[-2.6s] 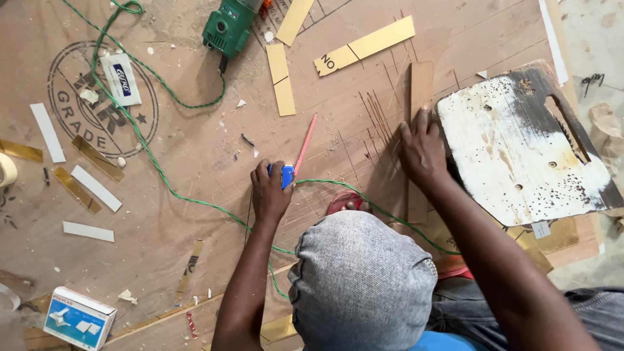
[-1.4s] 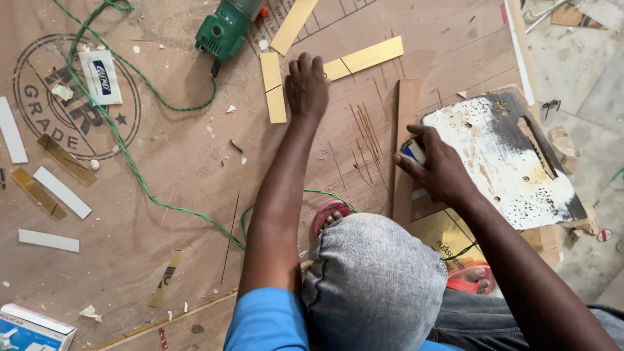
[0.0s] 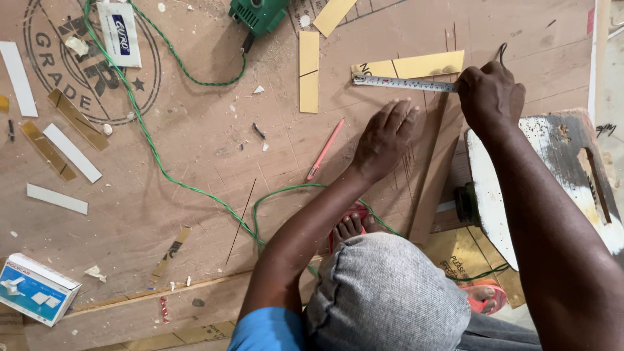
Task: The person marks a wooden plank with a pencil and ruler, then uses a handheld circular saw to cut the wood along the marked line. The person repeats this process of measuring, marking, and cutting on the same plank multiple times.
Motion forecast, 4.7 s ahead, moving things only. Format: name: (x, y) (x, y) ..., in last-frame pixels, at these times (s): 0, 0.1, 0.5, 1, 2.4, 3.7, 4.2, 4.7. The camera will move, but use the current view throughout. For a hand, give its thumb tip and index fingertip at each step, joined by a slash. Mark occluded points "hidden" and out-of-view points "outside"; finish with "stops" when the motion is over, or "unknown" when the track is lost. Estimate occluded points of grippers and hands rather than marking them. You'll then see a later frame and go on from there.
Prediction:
blue and white tape measure: (429, 86) (428, 84) (423, 82) (426, 81) (388, 120) (389, 116) (387, 112) (393, 112)
gold laminate strip marked NO: (408, 67) (408, 67) (408, 67) (408, 67) (377, 112) (380, 103) (383, 101) (387, 99)
left hand: (404, 131)/(412, 108) (403, 124)/(413, 101) (344, 150)/(337, 134) (407, 130)/(409, 97) (377, 139)/(374, 109) (388, 142)/(391, 110) (386, 144)/(399, 114) (381, 130)/(411, 110)
right hand: (462, 81)/(463, 84) (462, 78)/(464, 84) (456, 74)/(458, 75) (458, 69)/(462, 71) (416, 127)/(421, 127) (412, 125)/(418, 123) (414, 123)/(422, 121) (423, 124)/(437, 121)

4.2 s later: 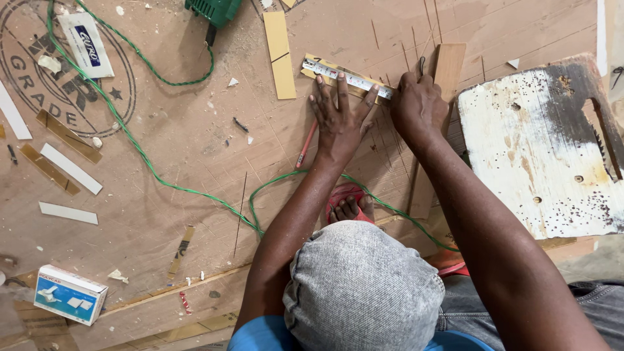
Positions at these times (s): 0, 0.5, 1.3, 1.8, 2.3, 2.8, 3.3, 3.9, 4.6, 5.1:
blue and white tape measure: (366, 85) (373, 84) (372, 85) (427, 105) (400, 95) (375, 83) (398, 92) (366, 76) stops
pink pencil: (307, 142) (307, 142) (307, 142) (307, 142) (302, 132) (428, 51) (469, 34) (421, 79) (415, 86) (413, 87)
gold laminate strip marked NO: (348, 78) (351, 75) (351, 75) (332, 61) (351, 79) (344, 71) stops
left hand: (370, 120)/(377, 86) (362, 106)/(390, 79) (368, 110)/(390, 86) (384, 111)/(382, 88) (383, 116)/(384, 82) (361, 104)/(386, 79) (357, 108)/(384, 79) (362, 107)/(386, 78) (360, 105)/(384, 83) (356, 104)/(370, 74)
right hand: (396, 93)/(406, 89) (408, 92)/(423, 85) (410, 96)/(419, 83) (353, 93)/(353, 84) (314, 111)/(314, 107) (396, 59)/(396, 59) (437, 30)/(435, 34) (396, 76)/(394, 67) (393, 78)/(388, 71) (389, 80)/(387, 73)

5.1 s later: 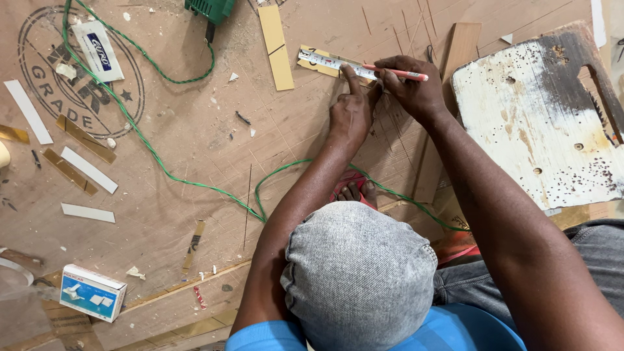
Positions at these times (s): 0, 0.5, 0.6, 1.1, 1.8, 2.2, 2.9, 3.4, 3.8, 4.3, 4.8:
left hand: (356, 101)/(367, 70) (356, 100)/(379, 72) (356, 100)/(380, 73) (356, 100)/(375, 69) (356, 99)/(380, 72) (357, 99)/(381, 73) (355, 98)/(379, 71) (355, 98)/(378, 69) (355, 99)/(379, 72) (356, 97)/(371, 67) (357, 96)/(367, 64)

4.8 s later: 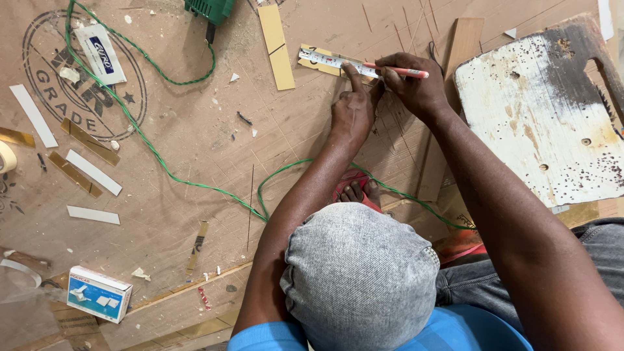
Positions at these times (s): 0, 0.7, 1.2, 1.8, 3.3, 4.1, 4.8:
blue and white tape measure: (361, 69) (375, 74) (392, 90) (377, 133) (379, 100) (369, 103) (367, 91)
pink pencil: (398, 70) (414, 78) (399, 93) (387, 126) (418, 97) (411, 98) (408, 82)
gold laminate strip marked NO: (344, 66) (347, 68) (364, 72) (364, 72) (359, 72) (346, 75) (346, 75)
left hand: (359, 97)/(368, 64) (358, 99)/(382, 68) (360, 113)/(379, 85) (368, 131)/(365, 128) (310, 64)/(309, 50) (278, 83)/(276, 69) (353, 130)/(346, 100)
right hand: (384, 70)/(382, 63) (407, 89)/(405, 74) (394, 99)/(393, 93) (367, 139)/(377, 127) (408, 105)/(412, 103) (399, 107)/(404, 107) (396, 87)/(400, 83)

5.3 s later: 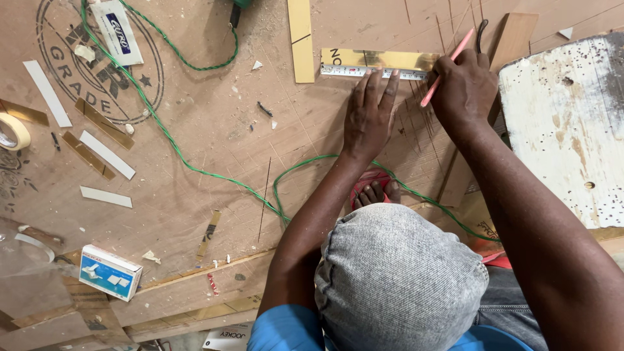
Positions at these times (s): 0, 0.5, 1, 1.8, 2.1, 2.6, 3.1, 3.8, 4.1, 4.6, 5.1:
blue and white tape measure: (400, 74) (401, 71) (401, 67) (400, 63) (402, 63) (400, 57) (403, 56) (400, 55) (399, 55) (403, 56) (424, 66)
pink pencil: (447, 68) (447, 65) (447, 60) (447, 59) (449, 57) (453, 53) (451, 52) (450, 49) (450, 49) (451, 50) (457, 42)
left hand: (391, 107)/(395, 71) (392, 99)/(392, 64) (391, 96)/(395, 63) (387, 94)/(396, 60) (391, 89)/(399, 59) (392, 84)/(404, 56) (386, 85)/(405, 54) (391, 87)/(408, 53) (390, 85)/(411, 54) (396, 85)/(412, 54) (400, 88)/(416, 57)
right hand: (432, 75)/(438, 69) (436, 72)/(440, 70) (438, 67)/(442, 63) (440, 63)/(440, 59) (437, 63)/(440, 61) (446, 59)/(445, 58) (441, 59)/(445, 58) (446, 56)/(444, 55) (447, 57)/(444, 53) (440, 70)/(446, 52) (430, 36)/(433, 38)

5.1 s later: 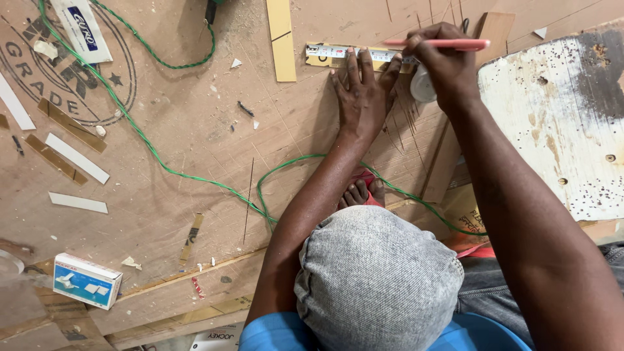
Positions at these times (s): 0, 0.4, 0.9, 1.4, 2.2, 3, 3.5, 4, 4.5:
blue and white tape measure: (405, 66) (382, 56) (384, 54) (382, 54) (382, 54) (383, 61) (385, 61) (384, 65) (382, 67)
pink pencil: (437, 44) (427, 45) (443, 61) (420, 78) (417, 71) (419, 75) (419, 75) stops
right hand: (410, 39)/(413, 40) (402, 45)/(400, 41) (420, 52)/(423, 48) (416, 80)/(415, 53) (417, 52)/(419, 52) (417, 57)/(422, 58) (418, 60)/(421, 57) stops

